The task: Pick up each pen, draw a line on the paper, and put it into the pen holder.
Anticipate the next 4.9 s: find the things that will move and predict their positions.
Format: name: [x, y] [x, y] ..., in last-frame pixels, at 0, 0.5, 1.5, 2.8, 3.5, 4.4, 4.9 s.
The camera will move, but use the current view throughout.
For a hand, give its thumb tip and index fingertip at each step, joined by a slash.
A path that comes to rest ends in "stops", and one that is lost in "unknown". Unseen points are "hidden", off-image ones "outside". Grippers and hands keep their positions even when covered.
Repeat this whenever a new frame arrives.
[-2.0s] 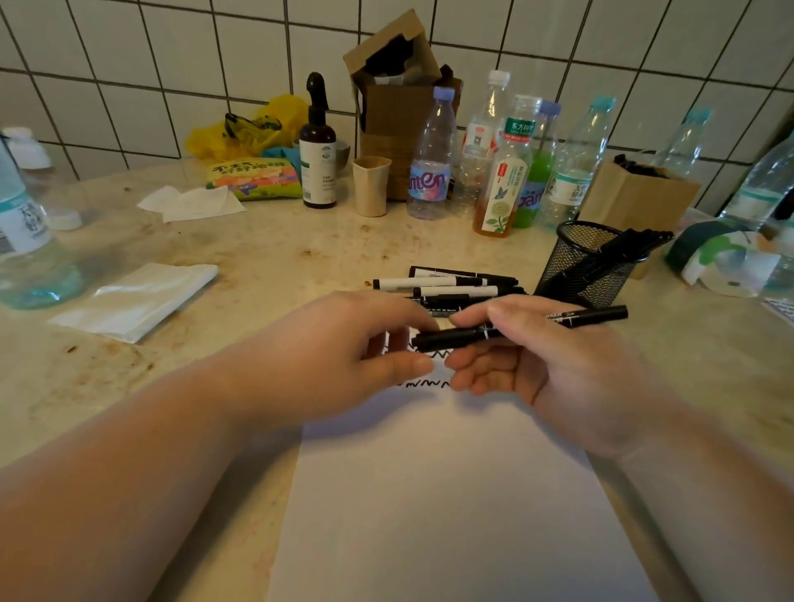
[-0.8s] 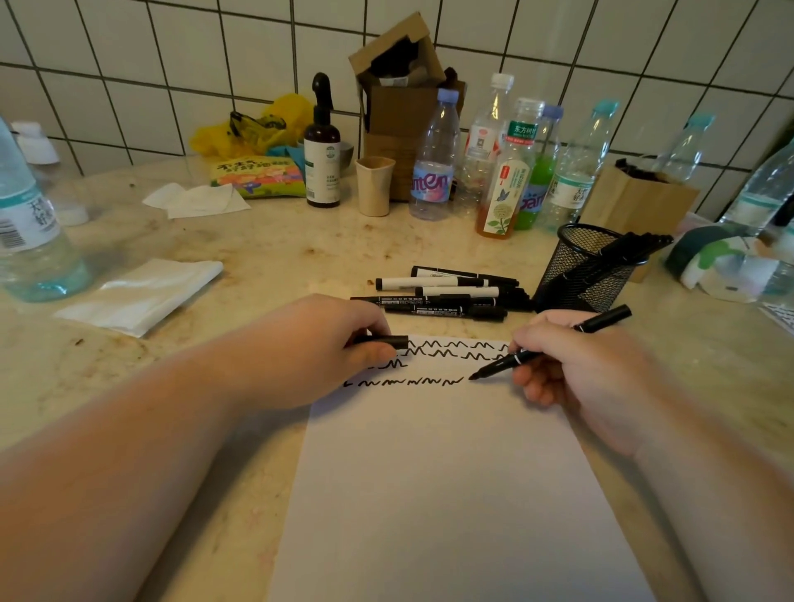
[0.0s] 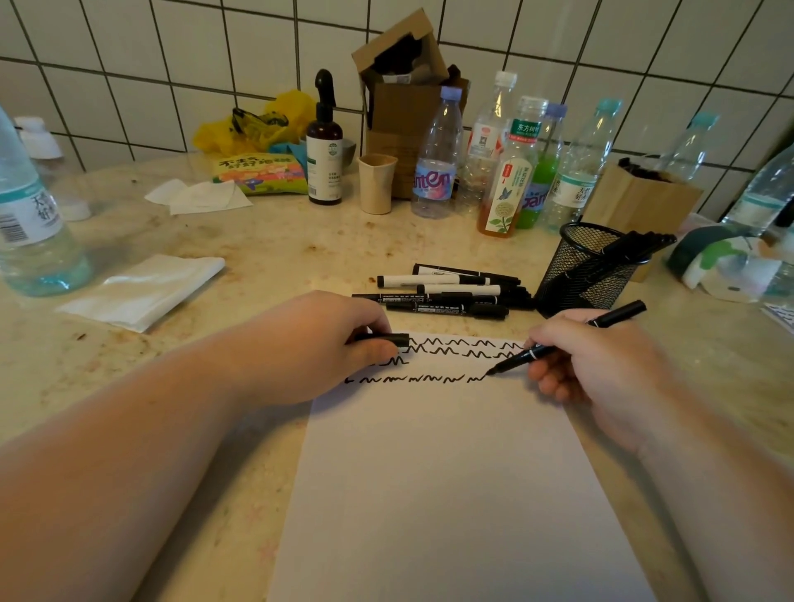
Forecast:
black marker pen: [567, 339] [535, 321] [477, 347] [671, 216] hidden hidden hidden
black marker pen: [448, 309] [448, 309] [448, 309] [448, 309] [448, 309] [511, 279] [503, 334]
left hand: [399, 342]/[395, 344] [400, 334]/[409, 330] [411, 325]/[411, 343] [406, 333]/[406, 348] [406, 333]/[410, 348] [402, 336]/[405, 347] [444, 366]/[435, 354]
right hand: [531, 331]/[524, 346] [535, 297]/[503, 315] [479, 344]/[468, 344] [681, 196]/[666, 201] [499, 289]/[482, 287] [495, 297]/[495, 297] [468, 340]/[463, 333]

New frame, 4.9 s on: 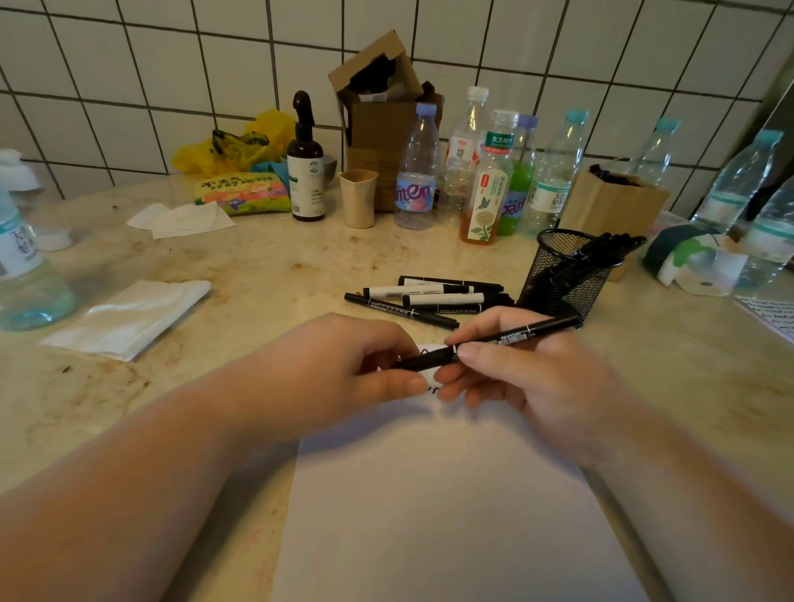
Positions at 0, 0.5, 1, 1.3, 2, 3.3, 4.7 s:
black marker pen: [486, 344] [505, 364] [558, 330] [557, 339] [554, 343] [477, 343] [505, 300]
left hand: [431, 378]/[423, 365] [425, 387]/[416, 418] [385, 311]/[374, 341] [376, 344]/[375, 359] [377, 352]/[372, 365] [396, 351]/[404, 352] [385, 329]/[391, 337]
right hand: [453, 351]/[448, 344] [468, 369]/[473, 377] [524, 310]/[531, 339] [529, 336]/[511, 355] [526, 341]/[512, 358] [506, 336]/[477, 334] [525, 289]/[505, 284]

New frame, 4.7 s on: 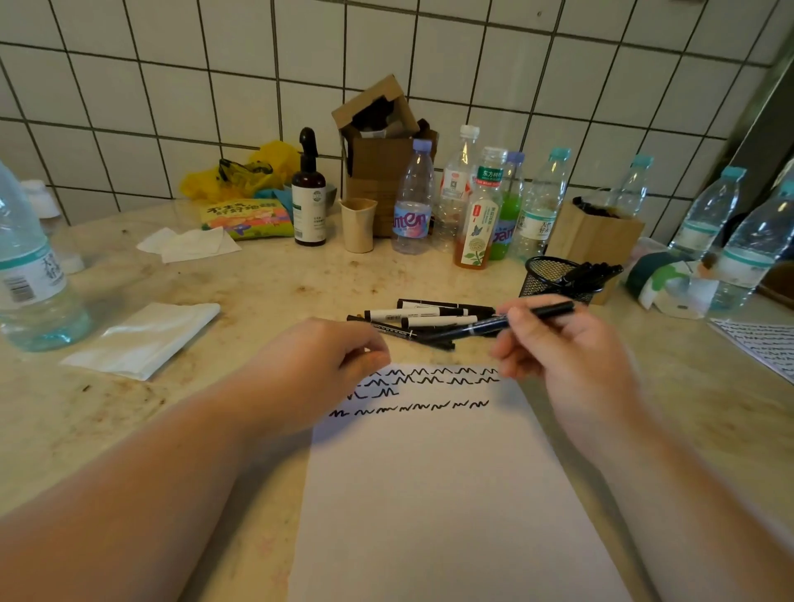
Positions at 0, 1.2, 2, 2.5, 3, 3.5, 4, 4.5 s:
black marker pen: [399, 333] [399, 333] [404, 322] [465, 346] [558, 319] [574, 357] [563, 364] [566, 364]
left hand: [387, 350]/[392, 357] [384, 356]/[393, 365] [412, 358]/[412, 373] [410, 367]/[409, 386] [389, 345]/[382, 379] [386, 367]/[379, 377] [389, 374]/[377, 382] [389, 373]/[375, 384]
right hand: [514, 314]/[496, 310] [449, 327]/[443, 328] [422, 357]/[422, 363] [452, 299]/[432, 345] [544, 296]/[520, 320] [534, 348]/[526, 369] [525, 361]/[517, 380] [528, 365]/[520, 382]

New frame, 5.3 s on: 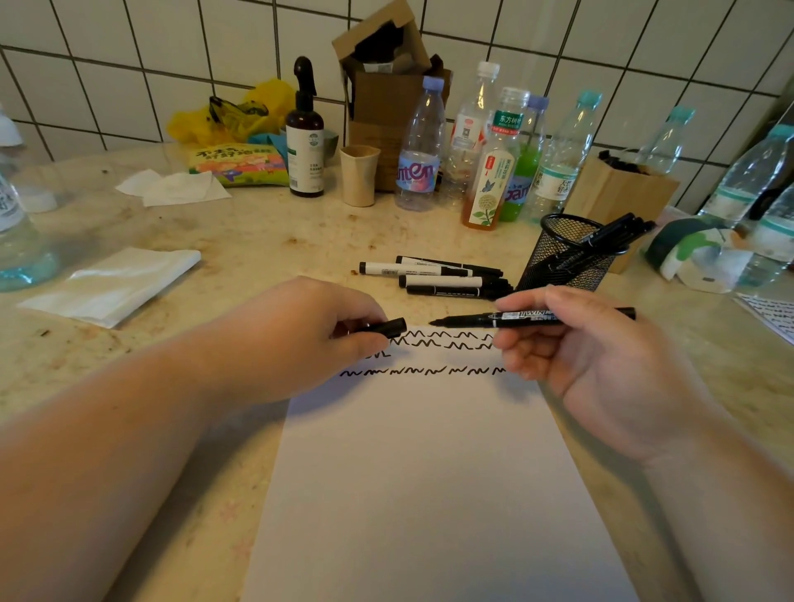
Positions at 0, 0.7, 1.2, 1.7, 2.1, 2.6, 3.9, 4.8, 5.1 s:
black marker pen: [532, 318] [469, 335] [476, 347] [569, 249] [620, 213] hidden hidden hidden hidden
white marker with black cap: [450, 282] [450, 282] [450, 282] [450, 282] [450, 282] [450, 282] [449, 297] [543, 283] [403, 348]
left hand: [389, 333]/[395, 331] [401, 329]/[412, 326] [409, 328]/[414, 336] [375, 290]/[394, 278] [379, 301]/[395, 302] [357, 298]/[373, 304] [402, 326]/[402, 324] [364, 306]/[335, 340] [350, 284]/[341, 308]
right hand: [547, 298]/[500, 308] [496, 345]/[476, 332] [487, 346]/[472, 341] [580, 246]/[567, 243] [629, 194]/[620, 201] [533, 206]/[525, 202] [396, 315]/[390, 303] [506, 268]/[495, 283] [356, 345]/[350, 367]

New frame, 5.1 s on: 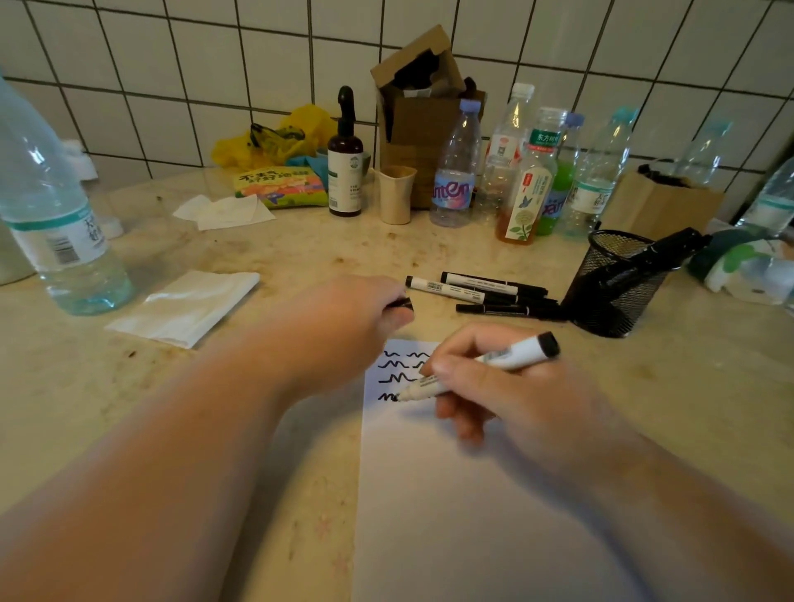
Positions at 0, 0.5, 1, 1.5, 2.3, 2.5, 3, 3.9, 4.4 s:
white marker with black cap: [478, 369] [452, 384] [462, 378] [538, 324] [488, 333] [481, 343] [511, 308] [634, 239] [622, 244]
left hand: [413, 304]/[405, 328] [416, 333]/[404, 347] [417, 333]/[403, 352] [421, 338]/[425, 337] [434, 332]/[438, 339] [430, 335]/[426, 357] [437, 319]/[424, 343] [405, 324]/[397, 356] [402, 331]/[402, 363]
right hand: [435, 366]/[429, 388] [416, 384]/[410, 394] [426, 377]/[423, 394] [510, 309]/[497, 319] [500, 329]/[486, 326] [489, 341]/[486, 342] [527, 305]/[519, 306] [674, 193]/[694, 171] [518, 307]/[500, 298]

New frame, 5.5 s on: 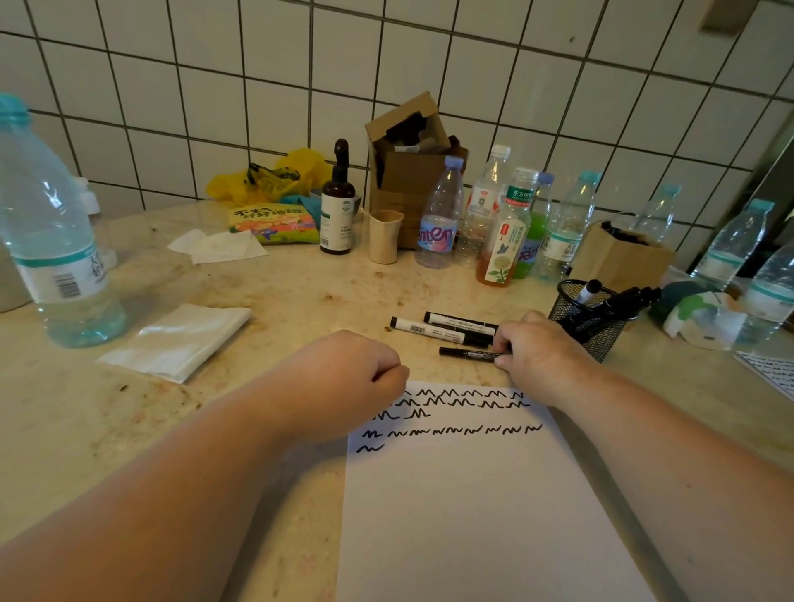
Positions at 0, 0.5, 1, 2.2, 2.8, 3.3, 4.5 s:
black marker pen: [489, 356] [492, 371] [515, 392] [469, 429] [488, 422] [524, 386] [472, 395]
left hand: [406, 360]/[380, 398] [407, 366]/[408, 387] [445, 380]/[439, 413] [414, 383]/[392, 406] [416, 383]/[397, 405] [410, 376]/[417, 383] [425, 369]/[423, 379]
right hand: [493, 353]/[492, 348] [467, 366]/[466, 376] [468, 362]/[457, 383] [432, 408]/[427, 428] [453, 399]/[450, 422] [514, 349]/[489, 364] [473, 391]/[466, 388]

